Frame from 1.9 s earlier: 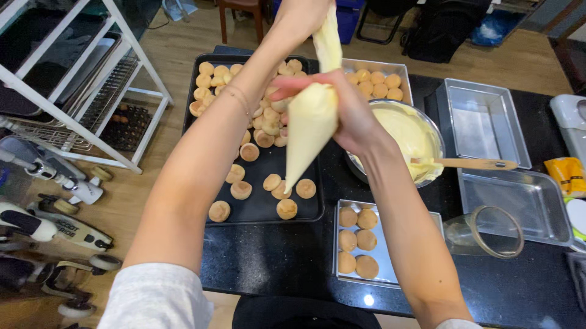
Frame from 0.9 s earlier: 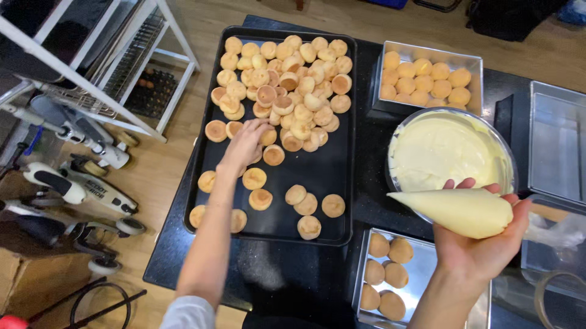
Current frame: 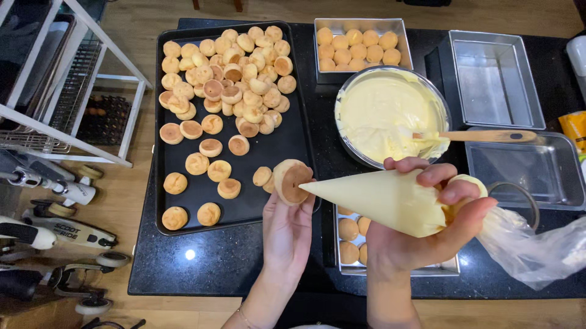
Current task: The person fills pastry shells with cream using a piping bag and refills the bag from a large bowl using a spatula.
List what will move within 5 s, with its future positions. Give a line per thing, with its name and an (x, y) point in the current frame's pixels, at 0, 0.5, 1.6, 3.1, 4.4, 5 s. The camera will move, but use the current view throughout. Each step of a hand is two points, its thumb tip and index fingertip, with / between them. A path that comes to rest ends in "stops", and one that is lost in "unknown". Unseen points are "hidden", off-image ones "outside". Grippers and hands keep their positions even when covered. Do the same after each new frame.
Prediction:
piping bag: (403, 201) (403, 210) (409, 201) (398, 191) (540, 180) (535, 190)
round pastry shell: (292, 182) (304, 192) (311, 188) (312, 187) (325, 121) (379, 182)
left hand: (288, 186)/(297, 170) (290, 193)/(305, 175) (286, 192)/(309, 174) (284, 175)/(307, 157) (318, 120)/(312, 113) (378, 186)/(376, 175)
right hand: (493, 210)/(434, 203) (488, 196)/(432, 219) (487, 180)/(444, 209) (458, 172)/(417, 195) outside outside

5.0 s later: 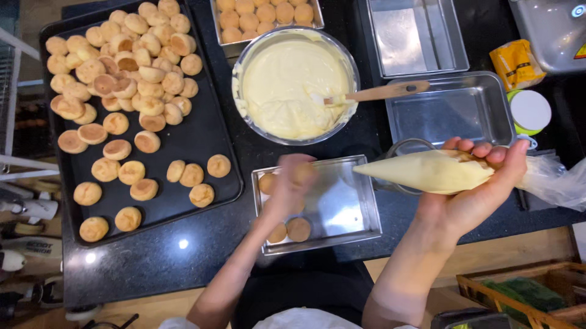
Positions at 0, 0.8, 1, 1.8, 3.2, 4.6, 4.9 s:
piping bag: (440, 172) (327, 174) (311, 170) (273, 204) (251, 233) (260, 218) (255, 222)
round pastry shell: (303, 174) (306, 185) stops
round pastry shell: hidden hidden hidden (191, 179) (195, 216) stops
left hand: (307, 176)/(306, 164) (172, 107)/(168, 104) (187, 106)/(182, 86) (175, 186)/(199, 167) (173, 223)/(198, 190) (169, 227)/(203, 186) (167, 228)/(201, 187)
right hand: (529, 155)/(493, 171) (378, 137)/(357, 154) (353, 134)/(335, 152) (352, 219)/(300, 201) (319, 228)/(288, 241) (342, 206)/(301, 212) (337, 213)/(299, 220)

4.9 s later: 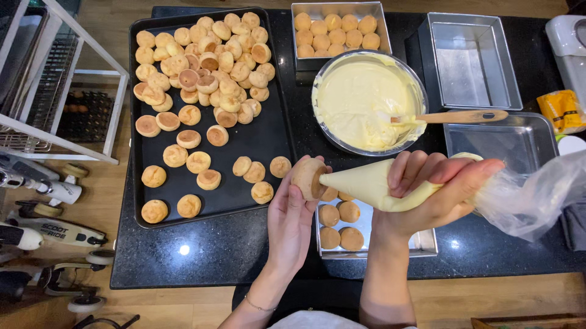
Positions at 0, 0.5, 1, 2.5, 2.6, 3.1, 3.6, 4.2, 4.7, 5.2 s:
piping bag: (389, 185) (388, 184) (385, 180) (486, 183) (479, 179) (472, 171) (479, 186) (457, 162) (299, 164) (256, 159)
round pastry shell: (309, 178) (309, 178) (311, 177) (307, 132) (308, 124) (331, 124) (361, 191) (378, 212) hidden hidden
left hand: (294, 186)/(309, 158) (292, 186)/(309, 158) (287, 166)/(312, 153) (293, 130)/(297, 121) (305, 124)/(300, 113) (339, 130)/(332, 110) (371, 196)/(362, 179) (351, 170)/(374, 151) (325, 77)/(345, 133) outside/(263, 44)
right hand: (501, 171)/(437, 185) (498, 165)/(436, 184) (461, 161)/(415, 169) (583, 170)/(544, 175) (575, 165)/(538, 170) (564, 153)/(527, 160) outside/(550, 179) (446, 155)/(473, 113) (300, 132)/(309, 156) (239, 127)/(222, 167)

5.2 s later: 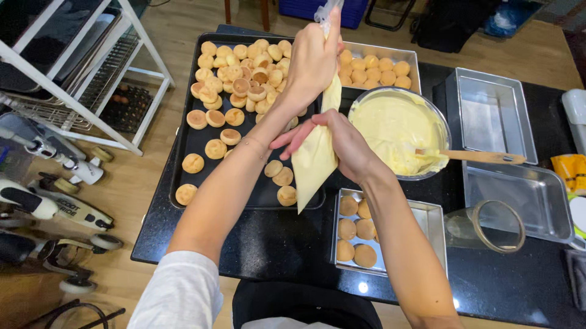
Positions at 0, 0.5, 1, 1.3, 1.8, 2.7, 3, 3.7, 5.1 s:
piping bag: (316, 151) (378, 96) (386, 153) (375, 150) (389, 156) (386, 170) (383, 173) (391, 168) (397, 170)
round pastry shell: (215, 118) (215, 118) (215, 118) (222, 120) (283, 134) (319, 165) (325, 167) (331, 165) (338, 164)
left hand: (336, 13)/(335, 58) (370, 114)/(367, 101) (217, 124)/(225, 105) (219, 121)/(227, 105) (279, 131)/(274, 118) (307, 162)/(319, 152) (306, 162)/(325, 151) (307, 161)/(332, 151) (312, 155)/(339, 146)
right hand: (315, 117)/(294, 149) (370, 123)/(372, 104) (424, 128)/(405, 140) (410, 125)/(392, 135) (451, 140)/(415, 153) (431, 178)/(389, 174) (438, 175)/(389, 185) (451, 166)/(409, 178) (447, 173)/(407, 175)

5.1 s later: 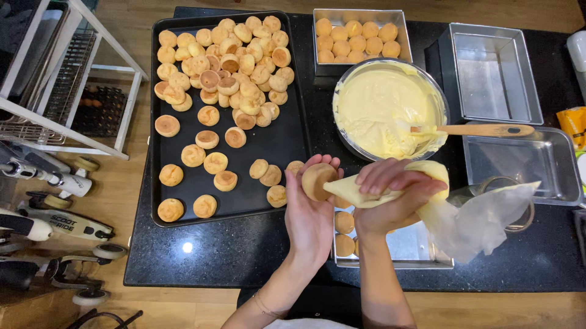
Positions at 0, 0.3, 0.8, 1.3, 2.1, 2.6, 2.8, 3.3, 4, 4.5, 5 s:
piping bag: (385, 187) (379, 191) (382, 186) (390, 173) outside outside outside (515, 161) (493, 158) (475, 180) (416, 169)
round pastry shell: hidden hidden hidden hidden (419, 196) (419, 196) (419, 196) (419, 196) (419, 196) (451, 234) (524, 208)
round pastry shell: hidden hidden hidden (378, 214) (378, 214) (378, 214) (378, 214) (378, 214) (378, 214) (432, 258) (527, 229)
round pastry shell: (319, 181) (315, 181) (317, 178) (330, 176) (412, 237) (482, 253) (482, 253) (482, 253) (482, 253) (470, 285) (536, 255)
shallow metal tray: (392, 229) (392, 229) (392, 229) (392, 229) (392, 229) (392, 229) (392, 229) (392, 229) (377, 226) (435, 265) (527, 232)
tall clear glass: (496, 203) (496, 203) (496, 203) (496, 203) (496, 203) (496, 203) (496, 203) (499, 183) (507, 188) (469, 181) (407, 179)
left hand: (289, 173)/(318, 158) (289, 174)/(314, 161) (285, 175)/(313, 157) (296, 164)/(321, 151) (398, 245)/(393, 225) (420, 218)/(412, 213) (557, 243)/(549, 190) (529, 139)/(519, 149) (502, 149)/(495, 159) (458, 190)/(465, 173) (408, 179)/(411, 167)
right hand: (443, 193)/(397, 190) (446, 192)/(396, 199) (435, 184)/(396, 189) (400, 158)/(385, 157) outside outside (576, 202)/outside (489, 201)/(530, 158) (425, 247)/(427, 246) (496, 287)/(496, 280) (581, 247)/outside

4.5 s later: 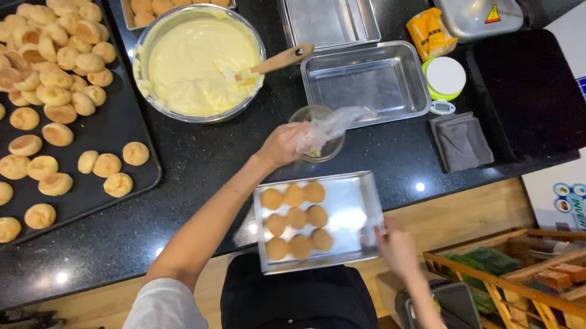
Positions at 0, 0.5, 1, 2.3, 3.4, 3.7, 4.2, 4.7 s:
piping bag: (320, 133) (241, 139) (235, 145) (246, 161) (241, 163) (234, 163) (205, 203) (163, 162)
round pastry shell: (314, 192) (393, 146) (390, 148) (390, 148) (390, 148) (390, 148) hidden hidden
round pastry shell: (317, 216) (404, 165) (399, 168) (399, 168) (399, 168) (399, 168) (399, 168) hidden
round pastry shell: (321, 239) (403, 191) stops
shallow metal tray: (320, 222) (400, 168) stops
tall clear glass: (316, 135) (241, 150) (239, 146) (239, 146) (227, 164) (219, 163) (195, 206) (146, 168)
wooden-handled spatula: (276, 62) (276, 62) (276, 62) (276, 62) (258, 75) (261, 71) (276, 95) (267, 65)
left hand: (309, 147)/(307, 127) (235, 151)/(234, 138) (219, 152)/(210, 143) (186, 143)/(199, 144) (243, 182)/(222, 154) (245, 186)/(215, 152) (217, 228)/(197, 206) (179, 199)/(156, 170)
right hand: (375, 229)/(379, 221) (444, 172)/(460, 166) (273, 116)/(266, 118) (294, 147)/(288, 146) (263, 75)/(280, 70) (270, 66)/(288, 56) (278, 90)/(295, 92) (283, 63)/(292, 75)

